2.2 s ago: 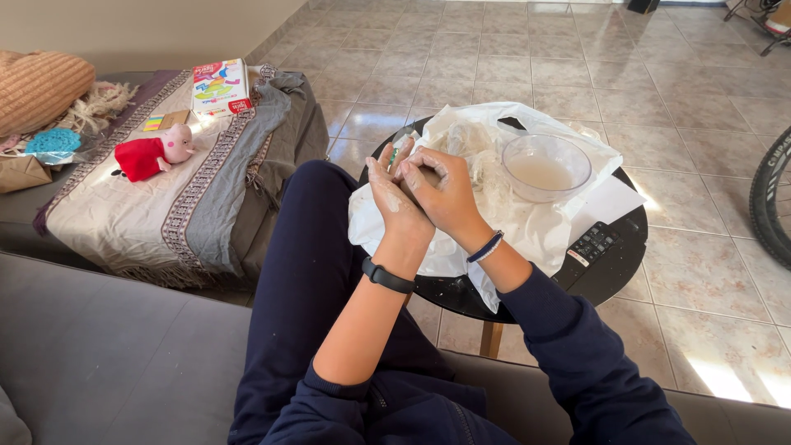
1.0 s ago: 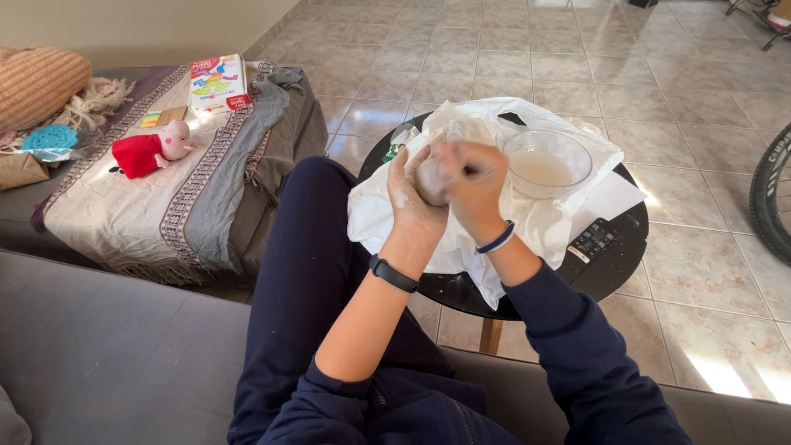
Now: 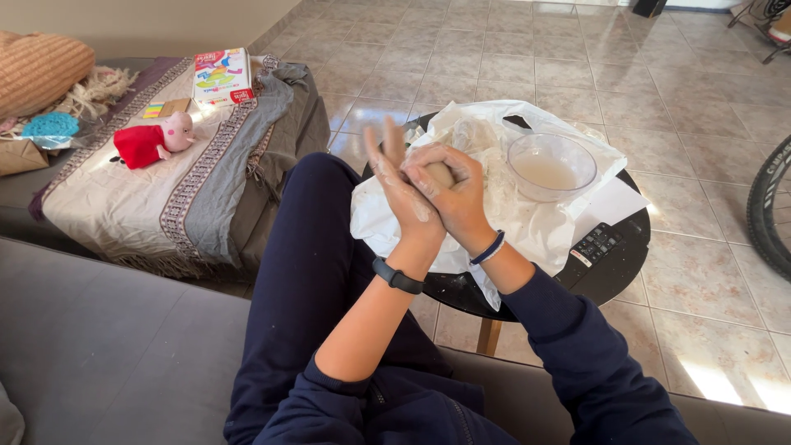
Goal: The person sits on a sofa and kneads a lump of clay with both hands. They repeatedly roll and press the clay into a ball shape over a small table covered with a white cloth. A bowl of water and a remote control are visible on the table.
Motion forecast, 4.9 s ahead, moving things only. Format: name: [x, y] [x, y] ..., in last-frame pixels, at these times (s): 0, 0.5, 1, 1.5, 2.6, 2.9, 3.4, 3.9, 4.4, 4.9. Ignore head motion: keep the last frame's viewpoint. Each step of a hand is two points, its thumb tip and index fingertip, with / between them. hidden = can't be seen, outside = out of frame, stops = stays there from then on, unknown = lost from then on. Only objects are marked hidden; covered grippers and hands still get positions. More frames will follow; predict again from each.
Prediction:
gray clay ball: [435, 178] [452, 181] [468, 179] [444, 165] [453, 152] [447, 157] [464, 144] [470, 141] [448, 140] [427, 163]
left hand: [387, 154]/[371, 126] [404, 154]/[443, 137] [447, 144]/[470, 146] [415, 149]/[444, 147] [460, 147]/[466, 140] [462, 149]/[461, 136] [490, 164]/[464, 119] [492, 172]/[450, 110] [474, 153]/[444, 110] [468, 155]/[410, 99]
right hand: [409, 172]/[412, 172] [457, 133]/[473, 165] [565, 97]/[544, 144] [445, 143]/[428, 131] [420, 149]/[452, 114] [419, 160]/[447, 123] [430, 145]/[450, 129] [442, 146]/[460, 141] [429, 156]/[453, 148] [417, 175]/[425, 170]

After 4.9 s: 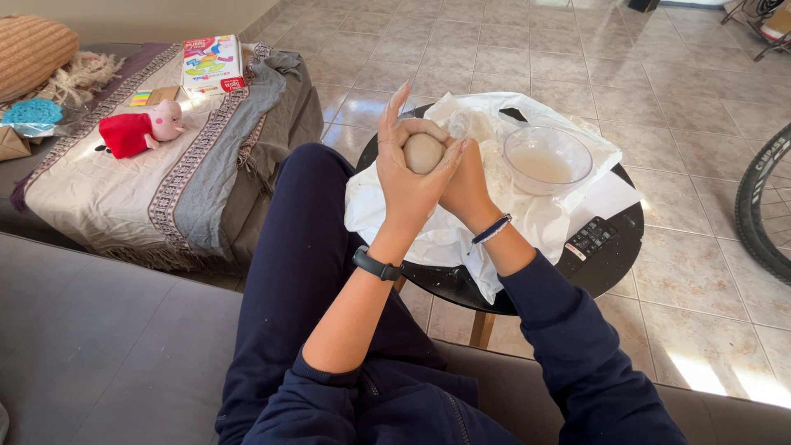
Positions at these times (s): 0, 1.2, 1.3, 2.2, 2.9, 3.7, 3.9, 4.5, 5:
gray clay ball: [423, 153] [451, 157] [458, 157] [364, 124] [438, 134] [448, 168] [453, 170] [439, 155] [430, 152]
left hand: [464, 145]/[406, 86] [486, 153]/[439, 96] [490, 153]/[448, 103] [403, 120]/[370, 78] [441, 155]/[375, 87] [467, 207]/[474, 112] [455, 212]/[481, 129] [457, 182]/[451, 113] [453, 170]/[439, 117]
right hand: [412, 165]/[420, 160] [418, 162]/[424, 142] [426, 158]/[430, 139] [421, 142]/[441, 168] [413, 141]/[415, 112] [463, 102]/[437, 117] [475, 98]/[438, 116] [477, 97]/[423, 113] [441, 129]/[422, 124]

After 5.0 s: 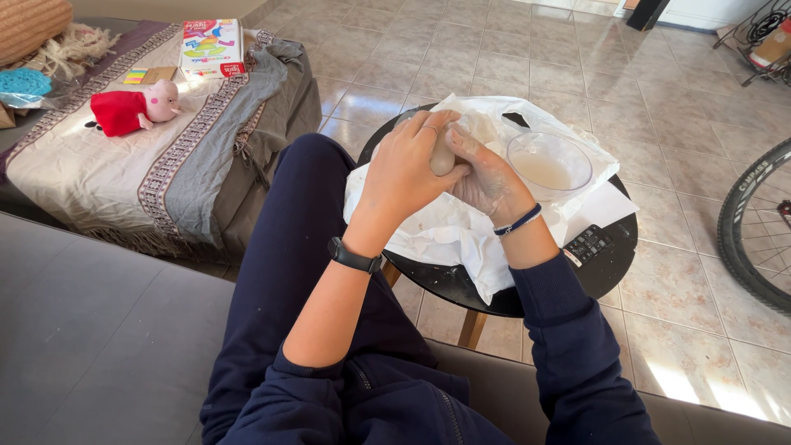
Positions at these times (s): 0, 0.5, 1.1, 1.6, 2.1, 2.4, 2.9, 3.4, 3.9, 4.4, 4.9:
gray clay ball: [442, 151] [452, 162] [458, 155] [453, 153] [458, 153] [466, 150] [478, 151] [464, 171] [428, 167] [453, 155] [437, 178]
left hand: [466, 170]/[456, 116] [468, 189]/[453, 102] [473, 190]/[467, 100] [466, 176]/[456, 99] [467, 175]/[460, 118] [474, 178]/[476, 103] [429, 143]/[459, 138] [430, 146]/[460, 146] [392, 136]/[419, 129] [393, 130]/[427, 107] [379, 116]/[417, 102]
right hand: [456, 129]/[435, 123] [446, 125]/[428, 133] [468, 111]/[447, 115] [450, 129]/[440, 110] [448, 144]/[430, 112] [489, 96]/[451, 114] [507, 102]/[486, 124] [543, 94]/[524, 130] [429, 134]/[410, 129] [441, 133]/[436, 141] [439, 131]/[421, 133]

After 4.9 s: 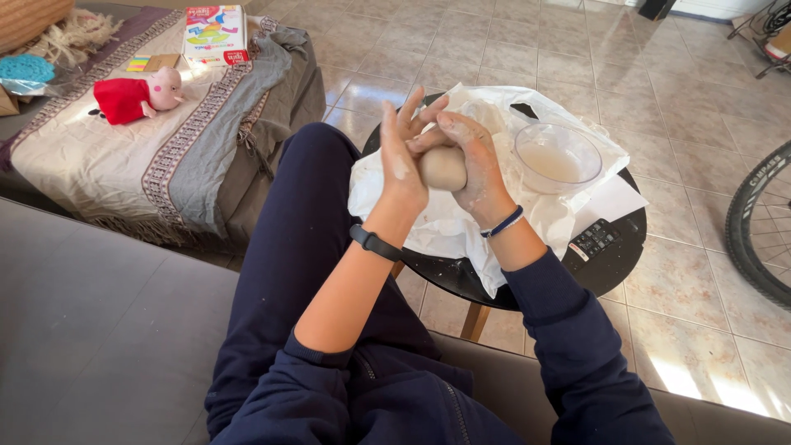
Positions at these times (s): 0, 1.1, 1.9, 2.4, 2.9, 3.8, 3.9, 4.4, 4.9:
gray clay ball: [442, 168] [444, 166] [436, 167] [453, 155] [461, 160] [462, 163] [451, 157] [460, 152] [462, 162]
left hand: [384, 103]/[423, 88] [412, 116]/[420, 75] [417, 129]/[452, 94] [407, 132]/[441, 120] [431, 102]/[452, 87] [428, 111]/[453, 96] [401, 121]/[437, 102] [422, 114]/[426, 89] [427, 109]/[452, 90]
right hand: [446, 119]/[427, 121] [495, 139]/[453, 76] [449, 170]/[414, 148] [457, 124]/[447, 140] [492, 104]/[459, 125] [529, 97]/[447, 93] [545, 89]/[478, 76] [507, 110]/[472, 119] [516, 115]/[497, 70]

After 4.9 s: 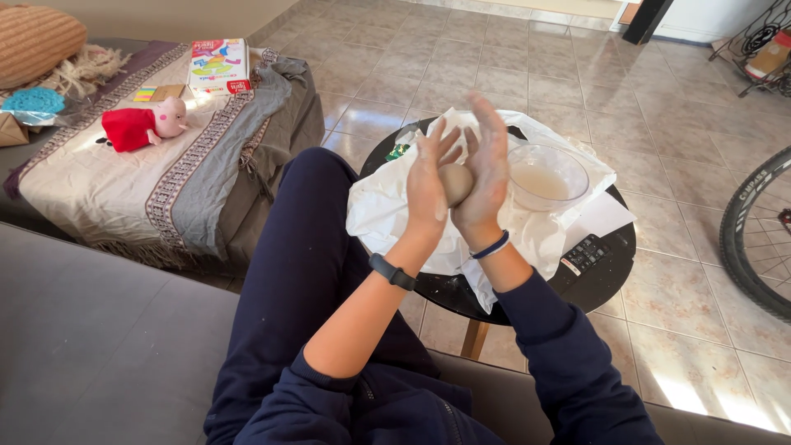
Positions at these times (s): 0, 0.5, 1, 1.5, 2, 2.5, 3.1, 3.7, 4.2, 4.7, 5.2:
gray clay ball: [454, 184] [416, 176] [453, 185] [458, 168] [381, 170] [420, 162] [434, 153] [444, 151] [444, 148] stops
left hand: [420, 137]/[443, 118] [364, 128]/[361, 84] [424, 145]/[421, 87] [435, 155]/[437, 103] [315, 143]/[336, 102] [349, 143]/[389, 115] [373, 141]/[406, 121] [451, 146]/[456, 141] [441, 144]/[448, 132] [438, 138]/[418, 117] [451, 151]/[435, 126]
right hand: [501, 141]/[483, 101] [476, 147]/[403, 113] [486, 142]/[451, 99] [501, 131]/[462, 93] [383, 195]/[368, 147] [394, 163]/[403, 151] [401, 159]/[419, 147] [422, 144]/[443, 131] [416, 155]/[436, 127] [420, 152]/[437, 139] [435, 152]/[448, 141]

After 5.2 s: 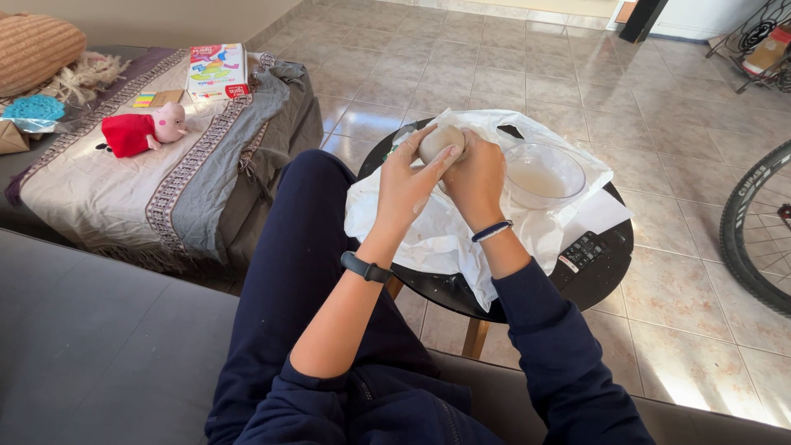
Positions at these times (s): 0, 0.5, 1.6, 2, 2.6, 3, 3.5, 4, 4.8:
gray clay ball: [441, 146] [432, 154] [450, 166] [438, 181] [418, 188] [427, 181] [399, 176] [407, 175] [402, 182]
left hand: [455, 150]/[438, 126] [443, 161]/[440, 143] [387, 137]/[439, 141] [412, 155]/[433, 134] [366, 135]/[383, 111] [386, 154]/[421, 138] [377, 151]/[401, 137] [391, 151]/[392, 119] [369, 150]/[376, 113]
right hand: [438, 151]/[452, 140] [452, 132]/[463, 140] [458, 132]/[443, 153] [490, 127]/[435, 127] [471, 134]/[404, 110] [430, 157]/[413, 137] [409, 155]/[385, 138] [420, 149]/[401, 126] [401, 163]/[391, 142]

